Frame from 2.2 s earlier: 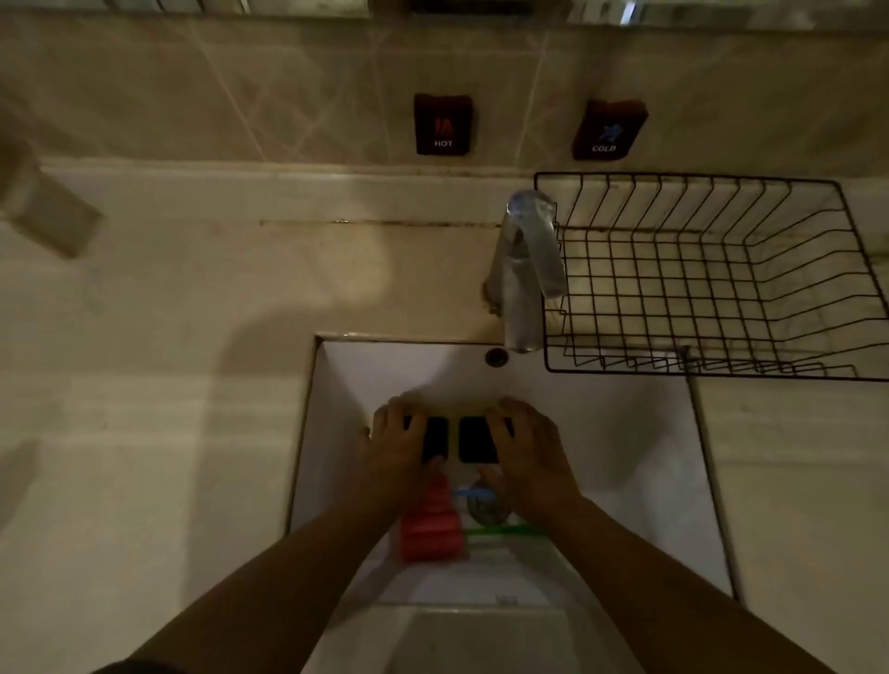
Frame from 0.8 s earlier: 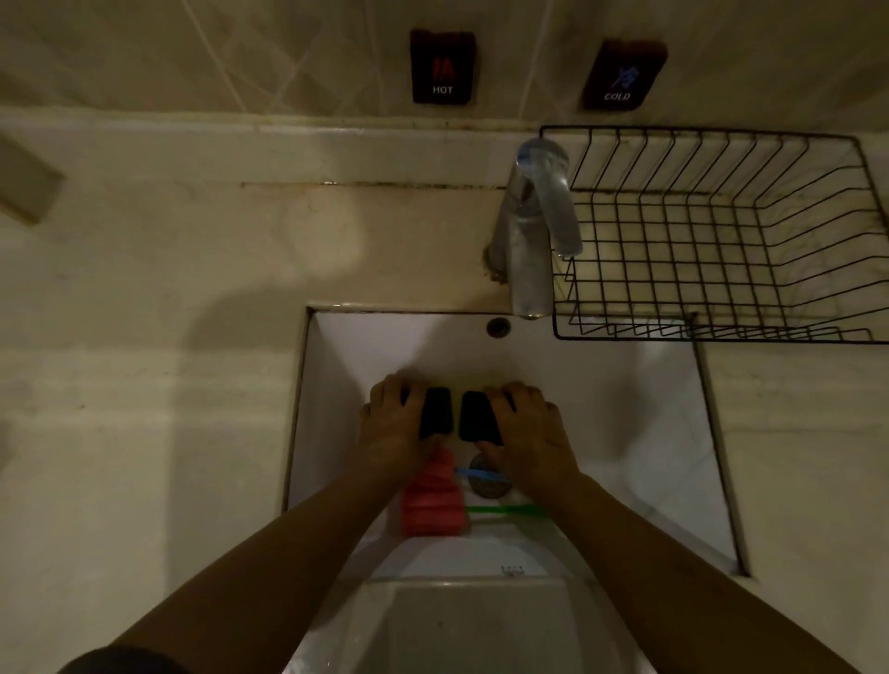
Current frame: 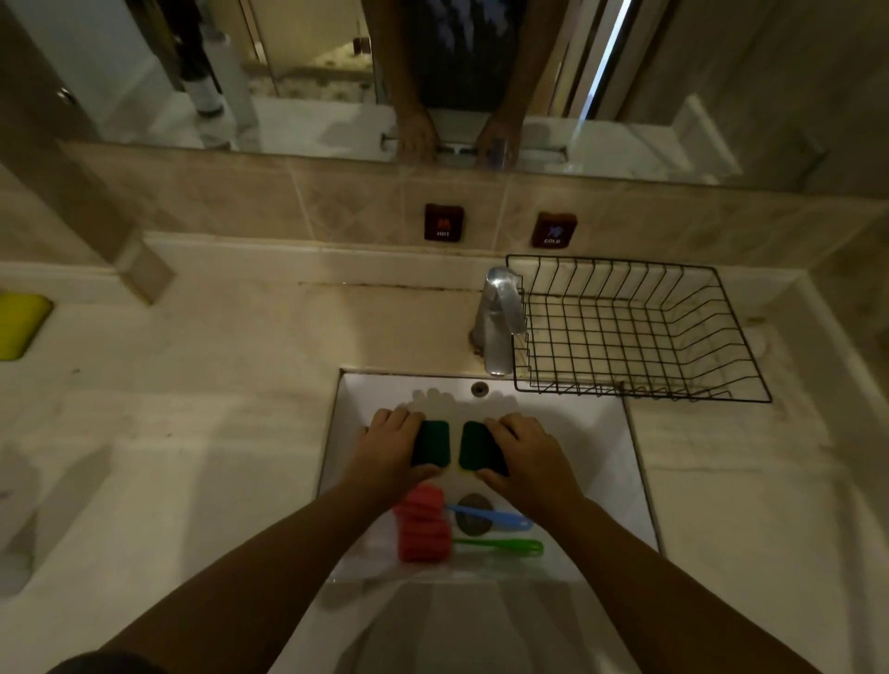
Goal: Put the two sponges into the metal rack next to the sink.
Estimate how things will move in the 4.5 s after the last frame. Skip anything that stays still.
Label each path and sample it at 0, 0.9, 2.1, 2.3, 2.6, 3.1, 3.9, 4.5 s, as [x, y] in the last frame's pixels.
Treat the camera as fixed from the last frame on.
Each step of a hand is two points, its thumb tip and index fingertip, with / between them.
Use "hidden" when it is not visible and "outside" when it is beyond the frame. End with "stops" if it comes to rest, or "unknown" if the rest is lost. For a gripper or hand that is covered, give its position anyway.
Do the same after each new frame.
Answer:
green and yellow sponge: [425, 443] [443, 430] [594, 370] [583, 345] [577, 321] [573, 316] [570, 310] [569, 307]
green and yellow sponge: [485, 446] [515, 447] [650, 371] [645, 345] [625, 328] [613, 317] [609, 314] [605, 310]
left hand: [440, 470]/[424, 418] [457, 458]/[443, 406] [608, 390]/[590, 349] [594, 362]/[579, 324] [589, 337]/[571, 301] [580, 332]/[568, 294] [577, 326]/[565, 289] [575, 324]/[564, 292]
right hand: [474, 475]/[486, 421] [503, 472]/[516, 413] [644, 392]/[648, 338] [639, 364]/[644, 315] [620, 347]/[622, 304] [608, 336]/[609, 296] [608, 336]/[611, 300] [603, 329]/[606, 299]

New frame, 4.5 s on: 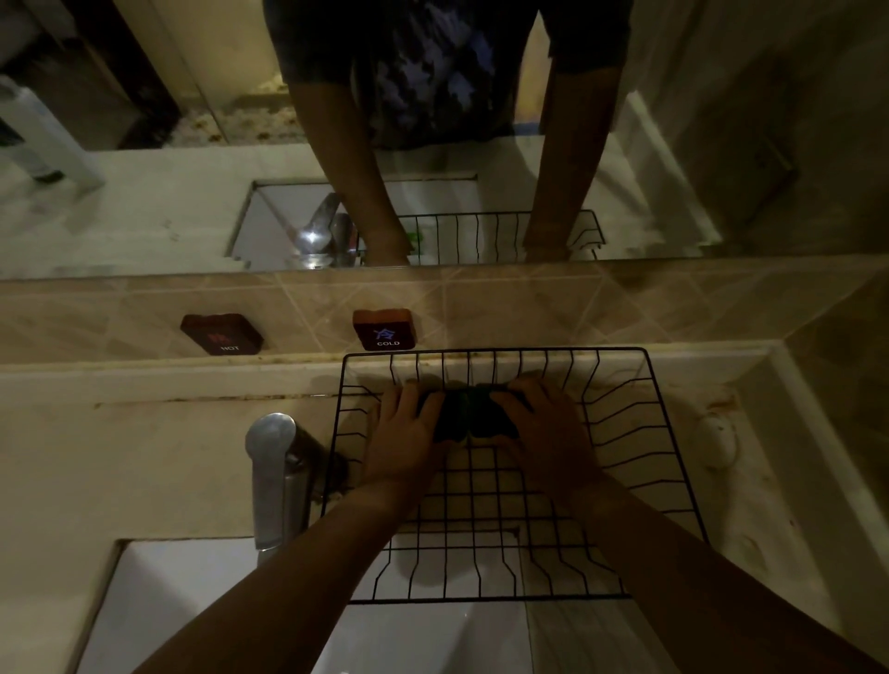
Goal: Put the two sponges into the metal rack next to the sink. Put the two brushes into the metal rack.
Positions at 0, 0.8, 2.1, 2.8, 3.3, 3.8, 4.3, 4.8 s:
green and yellow sponge: [444, 414] [444, 413] [430, 416] [419, 428] stops
left hand: [453, 439]/[440, 391] [449, 435]/[440, 390] [450, 454]/[441, 397] [380, 596]/[396, 538] outside outside/[263, 673] outside outside
right hand: [496, 441]/[499, 396] [495, 441]/[497, 398] [496, 455]/[494, 403] [446, 593]/[454, 536] outside/[363, 659] outside outside outside

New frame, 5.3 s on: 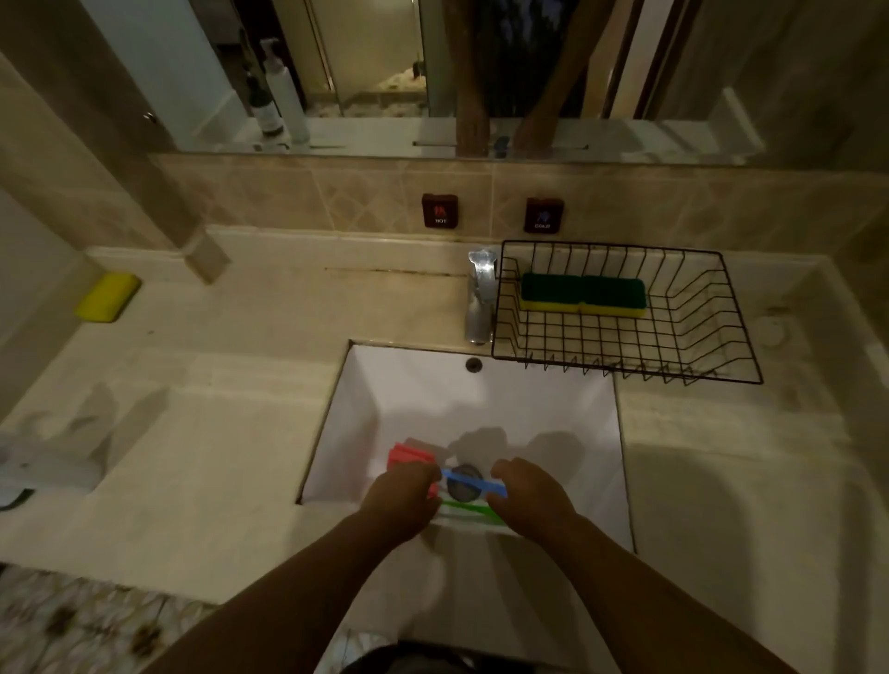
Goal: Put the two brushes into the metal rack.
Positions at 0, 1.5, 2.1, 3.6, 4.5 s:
blue-handled brush with red foam head: [450, 475] [447, 471] [453, 456] [486, 358] [579, 331]
green-handled brush with red foam head: [450, 504] [453, 513] [452, 505] [474, 404] [573, 361]
left hand: [438, 493]/[438, 487] [462, 505]/[465, 491] [456, 496]/[454, 499] [503, 401]/[493, 401] [606, 353]/[596, 355]
right hand: [488, 489]/[496, 475] [469, 473]/[471, 472] [485, 468]/[481, 465] [520, 377]/[525, 373] [616, 345]/[621, 344]

